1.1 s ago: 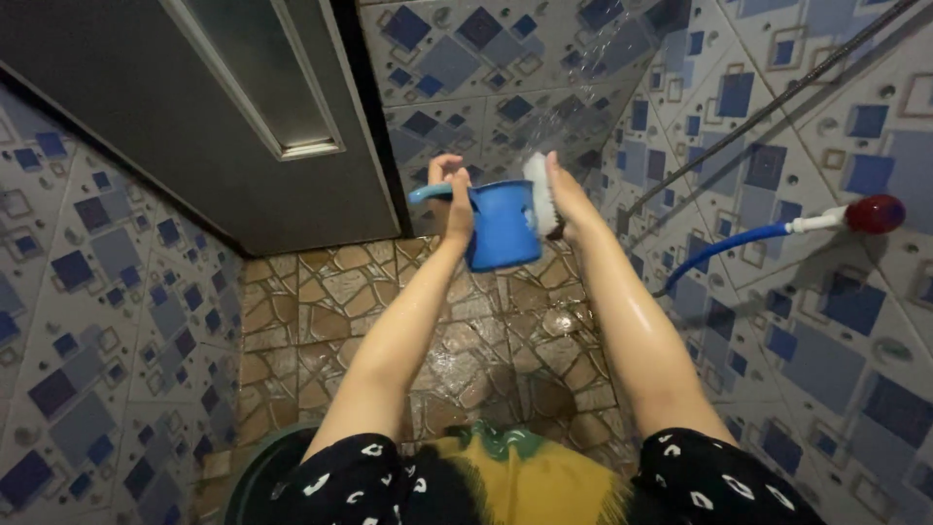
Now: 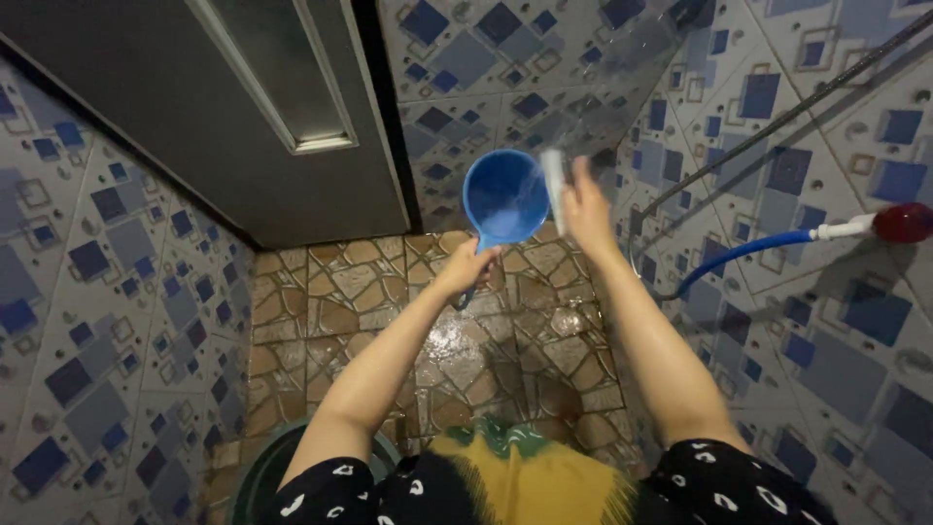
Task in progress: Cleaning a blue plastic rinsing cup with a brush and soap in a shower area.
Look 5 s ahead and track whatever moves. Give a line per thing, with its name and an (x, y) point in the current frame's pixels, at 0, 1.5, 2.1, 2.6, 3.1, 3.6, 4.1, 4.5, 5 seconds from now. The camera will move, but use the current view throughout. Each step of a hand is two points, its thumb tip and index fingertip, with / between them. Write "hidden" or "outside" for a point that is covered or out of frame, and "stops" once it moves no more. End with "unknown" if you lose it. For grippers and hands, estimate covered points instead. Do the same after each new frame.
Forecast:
blue plastic rinsing cup with handle: (506, 198) (511, 180) (529, 197) (498, 242) (544, 236) (634, 226) (661, 231) (610, 216) (601, 192)
brown scrub brush with white bristles: (555, 190) (552, 167) (584, 192) (690, 193) (814, 208) (751, 206) (753, 226) (755, 239) (745, 260)
red tap knob: (904, 223) (904, 223) (904, 223) (904, 223) (904, 223) (904, 223) outside (878, 207) (869, 209)
left hand: (500, 249)/(497, 256) (538, 210)/(539, 215) (515, 212)/(523, 222) (490, 272)/(484, 280) (522, 265)/(515, 271) (603, 259)/(592, 268) (623, 262)/(613, 271) (585, 267)/(578, 247) (550, 237)/(565, 205)
right hand: (563, 193)/(580, 164) (577, 167)/(541, 165) (604, 179)/(583, 173) (671, 211)/(704, 185) (790, 231)/(835, 186) (736, 202)/(767, 188) (768, 196)/(789, 186) (766, 185)/(777, 198) (770, 183)/(792, 204)

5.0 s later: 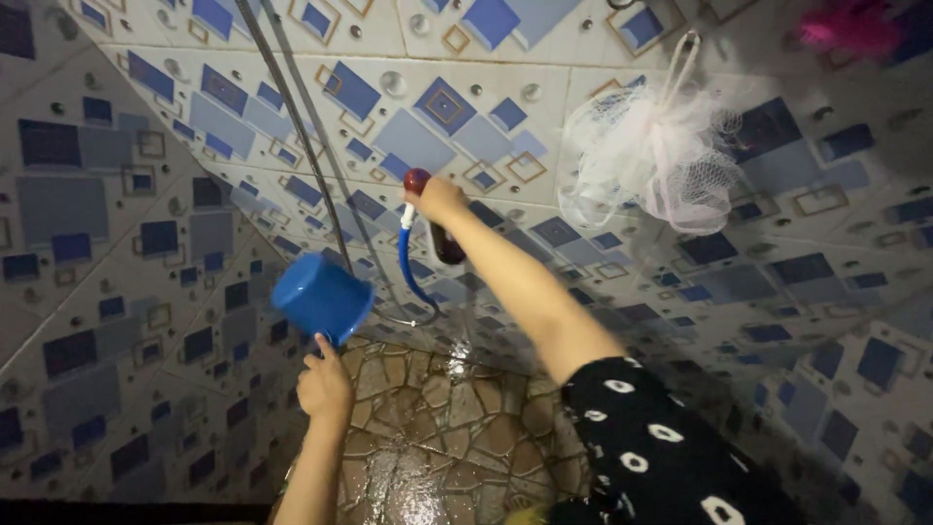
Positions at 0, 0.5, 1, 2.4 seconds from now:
blue plastic rinsing cup with handle: (322, 299) (417, 235) (498, 220) (575, 198)
brown scrub brush with white bristles: (446, 242) (500, 231) (579, 214) (663, 187)
left hand: (325, 364)/(309, 334) (365, 218)/(372, 193) (520, 140)/(538, 129) (629, 56)/(622, 60)
right hand: (399, 195)/(429, 189) (427, 236)/(429, 192) (530, 163)/(522, 151) (614, 110)/(630, 131)

